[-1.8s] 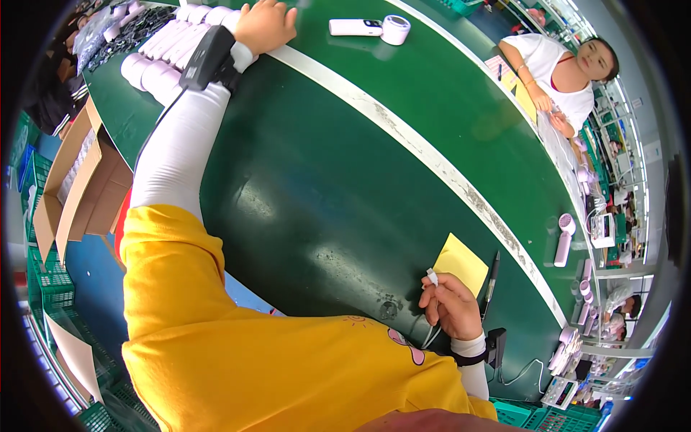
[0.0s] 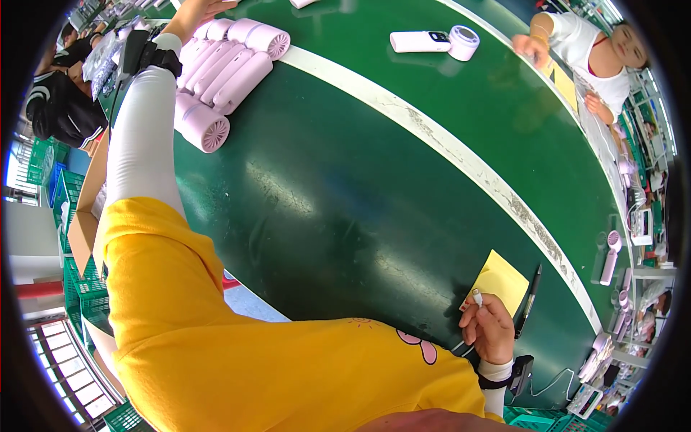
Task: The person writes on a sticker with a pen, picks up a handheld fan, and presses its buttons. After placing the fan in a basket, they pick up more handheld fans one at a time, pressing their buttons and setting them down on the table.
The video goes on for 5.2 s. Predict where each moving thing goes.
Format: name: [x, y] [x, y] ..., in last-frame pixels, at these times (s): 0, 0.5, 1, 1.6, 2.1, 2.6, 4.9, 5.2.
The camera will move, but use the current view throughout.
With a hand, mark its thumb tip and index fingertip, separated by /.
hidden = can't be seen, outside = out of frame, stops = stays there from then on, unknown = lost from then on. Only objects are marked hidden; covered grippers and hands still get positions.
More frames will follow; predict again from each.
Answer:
left hand: outside outside/[268, 22] [268, 3]/[266, 24] [262, 3]/[260, 19] [346, 201]/[324, 210] [328, 143]/[319, 159] [272, 2]/[268, 24] [268, 7]/[267, 25]

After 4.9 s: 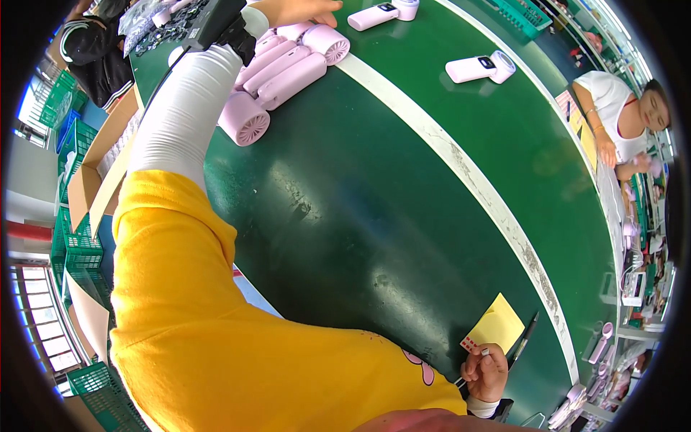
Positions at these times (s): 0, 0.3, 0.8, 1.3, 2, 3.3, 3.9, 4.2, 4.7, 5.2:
white USB charging cable: [460, 382] [460, 383] [459, 383] [459, 383] [460, 382] [459, 386] [460, 385] [459, 386] [461, 386] [481, 349]
left hand: [339, 3]/[326, 24] [333, 7]/[326, 25] [336, 3]/[327, 25] [343, 13]/[334, 33] [336, 54]/[340, 46] outside outside outside/[272, 1] [354, 47]/[351, 28] [342, 33]/[309, 19]

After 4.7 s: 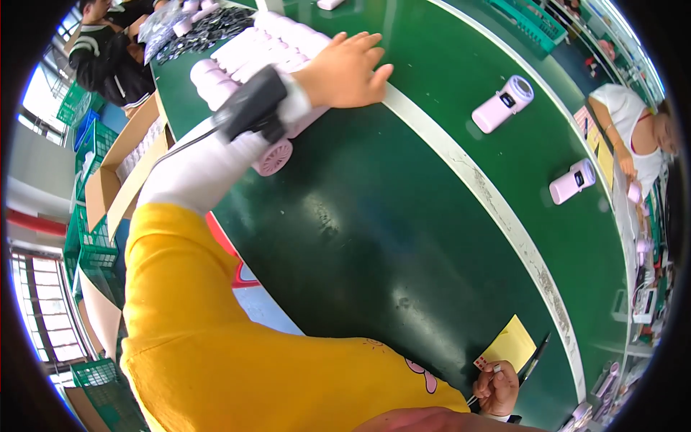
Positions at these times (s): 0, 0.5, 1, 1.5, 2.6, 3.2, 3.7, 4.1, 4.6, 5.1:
white USB charging cable: [472, 401] [493, 367] [495, 360] [493, 361] [468, 398] [479, 416] [473, 417] [472, 419] [514, 427] [545, 431]
lilac handheld fan with display: [503, 104] [503, 104] [503, 104] [503, 104] [503, 104] [503, 104] [503, 104] [596, 241] [579, 425] outside
left hand: [383, 72]/[379, 51] [367, 52]/[334, 36] [349, 50]/[337, 50] [356, 49]/[334, 53] [441, 258]/[427, 259] [516, 177]/[504, 177] [544, 189]/[529, 183] [570, 214]/[568, 210] [541, 401]/[578, 382] [539, 427]/[571, 405]
right hand: [502, 374]/[488, 371] [499, 373]/[486, 369] [499, 364]/[488, 362] [499, 366]/[487, 361] [497, 369]/[483, 367] [532, 389]/[516, 390] [499, 381]/[487, 379] [499, 385]/[485, 386] [566, 405]/[553, 401] unknown

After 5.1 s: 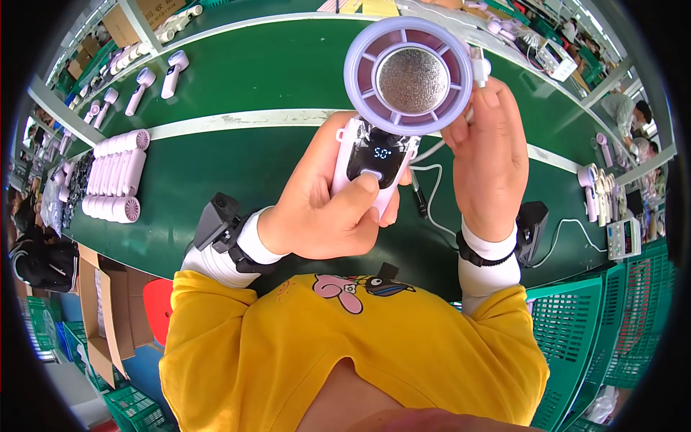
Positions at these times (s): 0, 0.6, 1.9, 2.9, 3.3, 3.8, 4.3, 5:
white USB charging cable: [430, 189] [435, 195] hidden [435, 131] [436, 213] [421, 214] [410, 226] [408, 217]
lilac handheld fan with display: [390, 127] [403, 150] [409, 175] [163, 358] [115, 338] [105, 259] [372, 137] [368, 128]
left hand: [375, 187]/[387, 132] [385, 210]/[400, 147] [378, 209]/[381, 176] outside/[134, 415] outside/[103, 407] [77, 306]/[85, 196] [329, 139]/[388, 144] [358, 203]/[366, 94]
right hand: [490, 95]/[458, 88] [504, 107]/[455, 67] [470, 117]/[426, 115] [450, 136]/[434, 99] [457, 143]/[454, 112] [431, 156]/[427, 142] [421, 193]/[413, 183] [397, 169]/[408, 180]

